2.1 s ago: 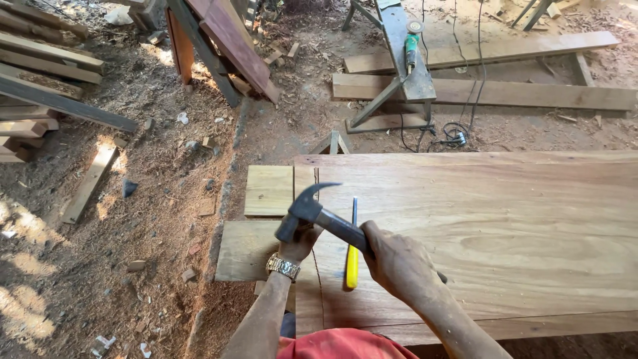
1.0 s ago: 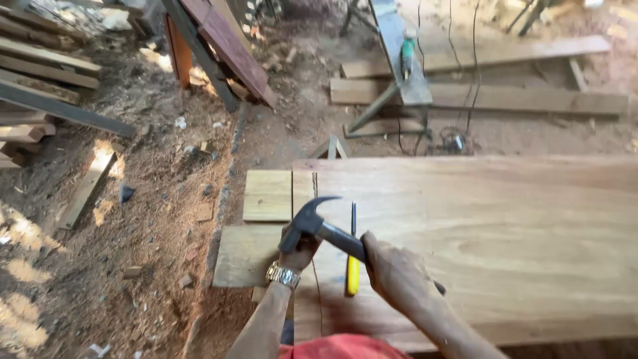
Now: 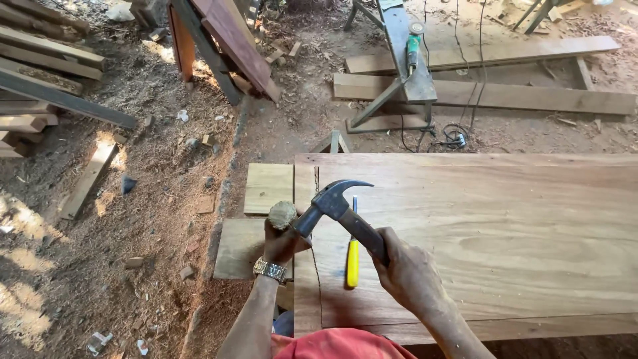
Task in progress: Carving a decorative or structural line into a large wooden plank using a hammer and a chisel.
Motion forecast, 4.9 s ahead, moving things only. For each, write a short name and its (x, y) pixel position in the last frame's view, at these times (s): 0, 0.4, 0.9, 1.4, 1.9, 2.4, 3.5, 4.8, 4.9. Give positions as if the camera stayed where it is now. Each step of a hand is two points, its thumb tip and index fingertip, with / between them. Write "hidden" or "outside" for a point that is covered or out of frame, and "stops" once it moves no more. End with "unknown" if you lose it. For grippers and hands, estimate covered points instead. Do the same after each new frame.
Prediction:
claw hammer with dark handle: (347, 217) (348, 221) (346, 220) (336, 224) (332, 226) (347, 218) (336, 222) (327, 227) (327, 224)
left hand: (304, 220)/(301, 213) (305, 219)/(303, 211) (306, 222)/(296, 208) (318, 226)/(316, 222) (321, 228)/(318, 221) (322, 218)/(316, 209) (320, 224)/(317, 222) (321, 224)/(316, 226) (315, 222)/(312, 221)
right hand: (375, 253)/(379, 240) (378, 256)/(380, 241) (378, 257)/(379, 239) (368, 253)/(368, 237) (367, 251)/(371, 240) (380, 250)/(380, 225) (372, 253)/(371, 231) stops

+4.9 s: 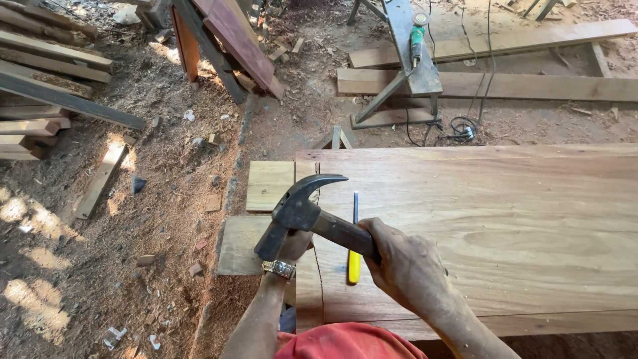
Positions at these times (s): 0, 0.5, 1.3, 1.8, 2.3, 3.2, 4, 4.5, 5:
claw hammer with dark handle: (322, 223) (320, 224) (327, 230) (328, 229) (345, 232) (326, 221) (426, 276) (421, 269) (417, 267)
chisel with round wooden handle: hidden hidden hidden hidden (304, 223) (292, 220) (268, 256) (267, 234) (276, 229)
left hand: (315, 222)/(312, 221) (309, 222)/(307, 226) (322, 235)/(312, 227) (299, 228)/(299, 215) (314, 226)/(315, 216) (296, 216)/(305, 205) (279, 263)/(269, 239) (295, 233)/(291, 229) (303, 225)/(299, 225)
right hand: (365, 250)/(363, 228) (364, 252)/(361, 232) (362, 249)/(367, 239) (363, 248)/(364, 234) (365, 248)/(363, 226) (365, 247)/(364, 237) (419, 302)/(437, 311) (414, 296)/(429, 305) (411, 294)/(427, 301)

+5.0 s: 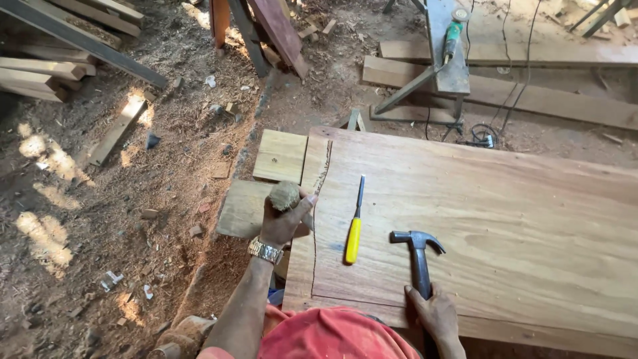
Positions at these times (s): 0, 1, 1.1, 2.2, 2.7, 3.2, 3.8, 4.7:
claw hammer with dark handle: (420, 261) (418, 267) (418, 267) (409, 225) (363, 226) (355, 229) (337, 238) (350, 216)
chisel with round wooden handle: (286, 199) (292, 194) (291, 195) (301, 213) (301, 215) hidden hidden hidden
left hand: (313, 199)/(309, 199) (316, 198)/(311, 198) (315, 197)/(311, 198) (327, 215)/(321, 214) (325, 223)/(313, 206) (329, 224)/(325, 220) (309, 219)/(318, 214) (316, 216)/(320, 206)
right hand: (409, 287)/(424, 297) (407, 294)/(424, 298) (407, 295)/(425, 298) (404, 266)/(423, 251) (376, 272)/(389, 238) (376, 277)/(384, 238) (369, 272)/(367, 244) (390, 255)/(393, 222)

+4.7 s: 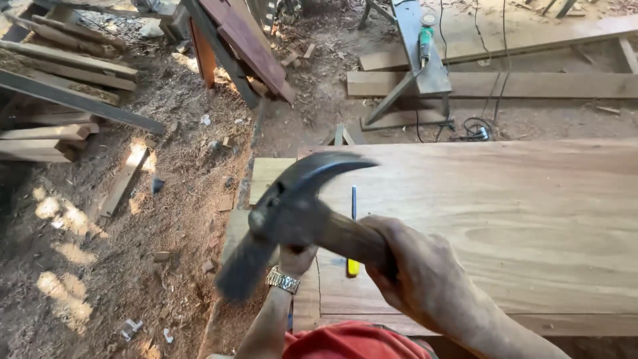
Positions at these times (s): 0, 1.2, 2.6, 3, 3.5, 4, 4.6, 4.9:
claw hammer with dark handle: (324, 226) (353, 238) (331, 240) (332, 242) (328, 233) (328, 235) (403, 239) (432, 275)
chisel with round wooden handle: hidden (276, 232) (298, 245) (287, 233) hidden hidden (287, 229) (298, 239)
left hand: (313, 233)/(317, 223) (303, 232)/(299, 225) (308, 237)/(315, 231) (292, 223)/(297, 216) (323, 235)/(320, 224) (323, 237)/(317, 226) (314, 228)/(309, 225) (318, 233)/(313, 228)
right hand: (366, 258)/(365, 227) (385, 270)/(381, 250) (370, 264)/(375, 256) (372, 269)/(373, 255) (365, 265)/(369, 249) (369, 259)/(374, 251) (410, 278)/(426, 274) (427, 310)/(440, 310)

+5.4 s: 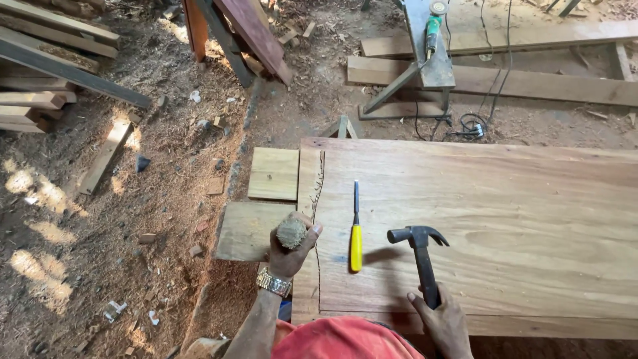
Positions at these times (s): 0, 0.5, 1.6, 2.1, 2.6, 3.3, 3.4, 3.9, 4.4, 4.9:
claw hammer with dark handle: (423, 258) (378, 244) hidden hidden hidden (431, 279) (431, 280) (431, 276) stops
chisel with round wooden handle: (292, 234) (294, 234) (289, 243) (288, 259) (287, 273) (261, 227) (282, 223) (298, 207) (292, 201) (294, 191)
large wide wooden plank: (468, 240) (468, 240) (468, 240) (467, 231) (466, 223) (471, 229) (476, 227) stops
left hand: (320, 228)/(313, 231) (320, 228)/(314, 229) (301, 250)/(291, 243) unknown
right hand: (411, 296)/(423, 290) (383, 284)/(402, 276) unknown

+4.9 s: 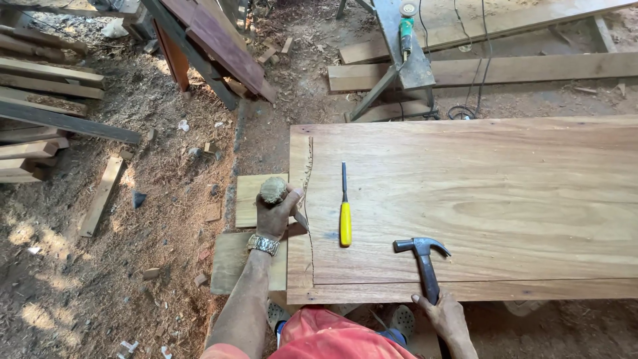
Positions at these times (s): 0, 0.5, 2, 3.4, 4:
claw hammer with dark handle: (425, 265) (424, 266) (427, 262) (321, 219) (323, 214)
chisel with round wooden handle: (277, 195) (277, 195) (290, 201) hidden hidden
left hand: (300, 191)/(296, 193) (300, 190)/(296, 192) (314, 201)/(309, 202) (323, 206)/(318, 203) (309, 209)/(312, 201)
right hand: (414, 296)/(432, 303) (413, 297)/(430, 299) (417, 292)/(430, 296) (346, 246)/(355, 237) (360, 237)/(360, 226)

